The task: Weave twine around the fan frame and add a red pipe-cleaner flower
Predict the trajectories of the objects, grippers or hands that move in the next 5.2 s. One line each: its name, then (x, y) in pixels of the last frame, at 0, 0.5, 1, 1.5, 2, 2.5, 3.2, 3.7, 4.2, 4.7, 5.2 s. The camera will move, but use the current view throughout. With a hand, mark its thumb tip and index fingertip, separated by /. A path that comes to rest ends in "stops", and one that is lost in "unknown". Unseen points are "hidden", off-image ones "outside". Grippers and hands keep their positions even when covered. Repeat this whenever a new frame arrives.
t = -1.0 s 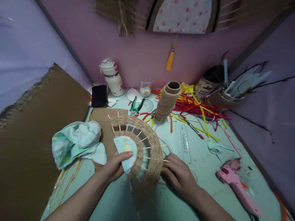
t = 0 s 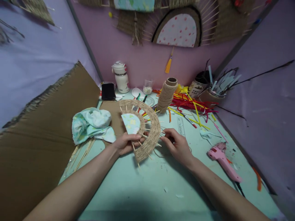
twine-woven fan frame: (142, 127) (143, 128) (143, 128) (145, 131) (146, 132) (145, 136) (147, 140) (146, 142) (146, 145) (146, 142) (147, 153)
jute twine strand: (163, 134) (162, 134) (163, 133) (166, 129) (165, 130) (165, 129) (168, 128) (170, 127) (170, 127) (167, 130) (168, 129)
left hand: (140, 137)/(147, 127) (139, 142)/(148, 126) (139, 145)/(148, 131) (138, 149)/(149, 135) (140, 139)/(150, 136) (141, 133)/(143, 130) (142, 135)/(142, 132) (143, 138)/(144, 131) (142, 142)/(144, 135) (140, 132)/(143, 134) (145, 140)/(147, 132)
right hand: (162, 137)/(162, 134) (162, 137)/(160, 138) (166, 133)/(166, 135) (169, 130)/(167, 132) (167, 131)/(165, 133) (168, 131)/(165, 132) (172, 129)/(169, 130) (175, 128)/(172, 128) (174, 128)/(171, 129) (169, 132)/(166, 134) (170, 131)/(166, 133)

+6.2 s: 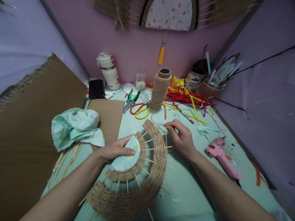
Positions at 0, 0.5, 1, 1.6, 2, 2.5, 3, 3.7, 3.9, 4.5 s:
twine-woven fan frame: (137, 166) (139, 165) (139, 165) (141, 158) (141, 158) (141, 158) (141, 162) (142, 168) (142, 168) (140, 175)
left hand: (135, 153)/(143, 139) (135, 153)/(144, 135) (134, 153)/(144, 137) (139, 144)/(141, 131) (139, 144)/(141, 131) (139, 144)/(141, 131) (139, 149)/(144, 134) (137, 159)/(146, 141) (137, 159)/(147, 141) (136, 168)/(149, 150)
right hand: (168, 126)/(164, 128) (162, 131)/(158, 135) (162, 130)/(157, 132) (161, 130)/(162, 133) (162, 129)/(162, 134) (162, 130)/(162, 134) (161, 129)/(163, 134) (162, 130)/(160, 133) (163, 129)/(163, 133) (165, 128)/(164, 130)

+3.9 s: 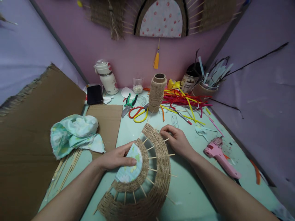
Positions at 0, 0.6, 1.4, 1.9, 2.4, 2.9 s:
twine-woven fan frame: (142, 172) (140, 180) (144, 185) (150, 165) (149, 154) (148, 148)
jute twine strand: (160, 131) (159, 128) (155, 130) (159, 129) (153, 129) (152, 128)
left hand: (136, 163)/(146, 144) (135, 172)/(148, 154) (139, 179)/(152, 161) (145, 158)/(148, 144) (128, 118)/(124, 109) (109, 63)/(91, 62)
right hand: (161, 131)/(161, 135) (163, 130)/(162, 133) (160, 135)/(157, 136) (165, 124)/(159, 132) (155, 135)/(155, 140) (154, 136)/(154, 139)

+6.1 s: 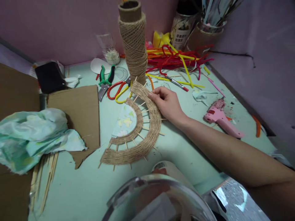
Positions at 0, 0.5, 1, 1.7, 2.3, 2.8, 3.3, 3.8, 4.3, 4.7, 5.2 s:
twine-woven fan frame: (137, 126) (134, 123) (134, 123) (123, 136) (122, 136) (119, 135) (120, 136) (121, 133) (119, 129) (120, 128) (116, 128)
jute twine strand: (151, 89) (148, 92) (146, 90) (130, 91) (132, 94) (132, 94) (135, 92) (133, 94) (132, 92) (131, 92) (128, 90)
right hand: (149, 94)/(150, 97) (148, 93)/(149, 97) (146, 94)/(148, 97) (130, 92)/(129, 93) (135, 93)/(137, 100) (136, 95)/(136, 98) (139, 91)/(139, 95) (137, 94)/(137, 99) (135, 90)/(133, 99) (135, 90)/(132, 100) (131, 88)/(125, 94)

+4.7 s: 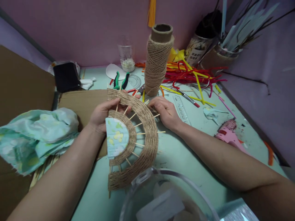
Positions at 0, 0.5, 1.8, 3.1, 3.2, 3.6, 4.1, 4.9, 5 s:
twine-woven fan frame: (132, 138) (128, 137) (134, 132) (135, 135) (135, 134) (133, 127) (132, 121) (132, 119) (136, 117)
jute twine strand: (148, 103) (145, 100) hidden (148, 101) (148, 100) (151, 98) (151, 99) (151, 99) (153, 97)
left hand: (122, 100)/(129, 91) (117, 98)/(125, 89) (119, 97)/(123, 92) (122, 100)/(128, 93) (122, 99)/(127, 93) (115, 95)/(119, 87) (112, 92)/(115, 82) (113, 91)/(120, 85) (117, 93)/(125, 90)
right hand: (155, 102)/(147, 110) (149, 99)/(141, 103) unknown

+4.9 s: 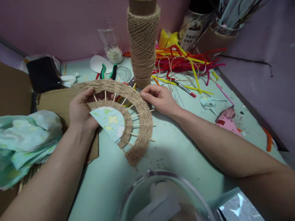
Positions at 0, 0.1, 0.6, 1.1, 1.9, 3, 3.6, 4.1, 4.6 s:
twine-woven fan frame: (122, 117) (126, 114) (128, 110) (125, 105) (120, 99) (111, 89) (103, 84) (100, 84) (98, 83)
jute twine strand: (141, 93) (142, 91) (147, 86) (149, 88) (150, 88) (147, 88) (146, 83) (144, 86) (143, 85)
left hand: (95, 87)/(103, 79) (99, 89)/(108, 85) (115, 105)/(121, 90) (111, 100)/(115, 87) (104, 96)/(106, 78) (97, 90)/(93, 72) (89, 89)/(79, 67) (88, 89)/(79, 71) (86, 88)/(76, 72)
right hand: (141, 94)/(142, 98) (142, 90)/(144, 94) (150, 81)/(147, 90) (152, 82)/(153, 93) (154, 83)/(154, 95) (148, 90)/(149, 97) (150, 89)/(146, 91) (149, 90)/(151, 95) (150, 92)/(150, 93)

